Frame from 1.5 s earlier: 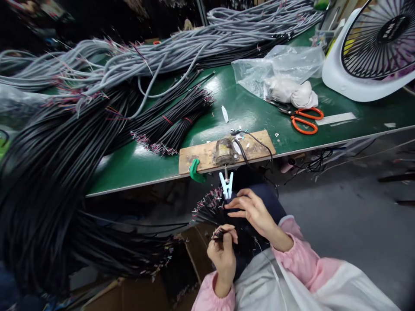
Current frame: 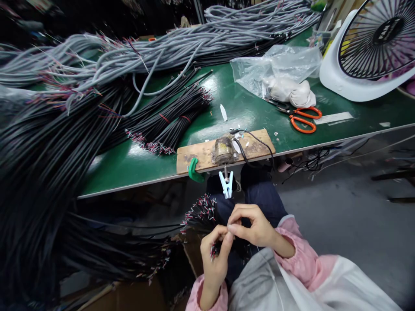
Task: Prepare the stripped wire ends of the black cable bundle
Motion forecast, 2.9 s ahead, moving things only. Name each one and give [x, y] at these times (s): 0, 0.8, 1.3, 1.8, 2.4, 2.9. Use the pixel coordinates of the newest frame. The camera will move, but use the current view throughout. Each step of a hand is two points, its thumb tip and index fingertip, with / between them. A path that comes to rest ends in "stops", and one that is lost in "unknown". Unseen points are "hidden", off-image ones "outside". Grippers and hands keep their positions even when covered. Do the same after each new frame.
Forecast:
black cable bundle with stripped red and white ends: [211, 226] [212, 226] [217, 220] [218, 220] [216, 223] [214, 222]
left hand: [230, 230]/[231, 245] [233, 226]/[234, 241] [231, 225]/[236, 231] [230, 228]/[233, 233] [231, 229]/[232, 245] [229, 227]/[232, 238]
right hand: [226, 227]/[227, 231] [226, 228]/[228, 229] [232, 216]/[229, 215] [234, 220]/[234, 226] [232, 236]/[233, 232] [234, 220]/[233, 230]

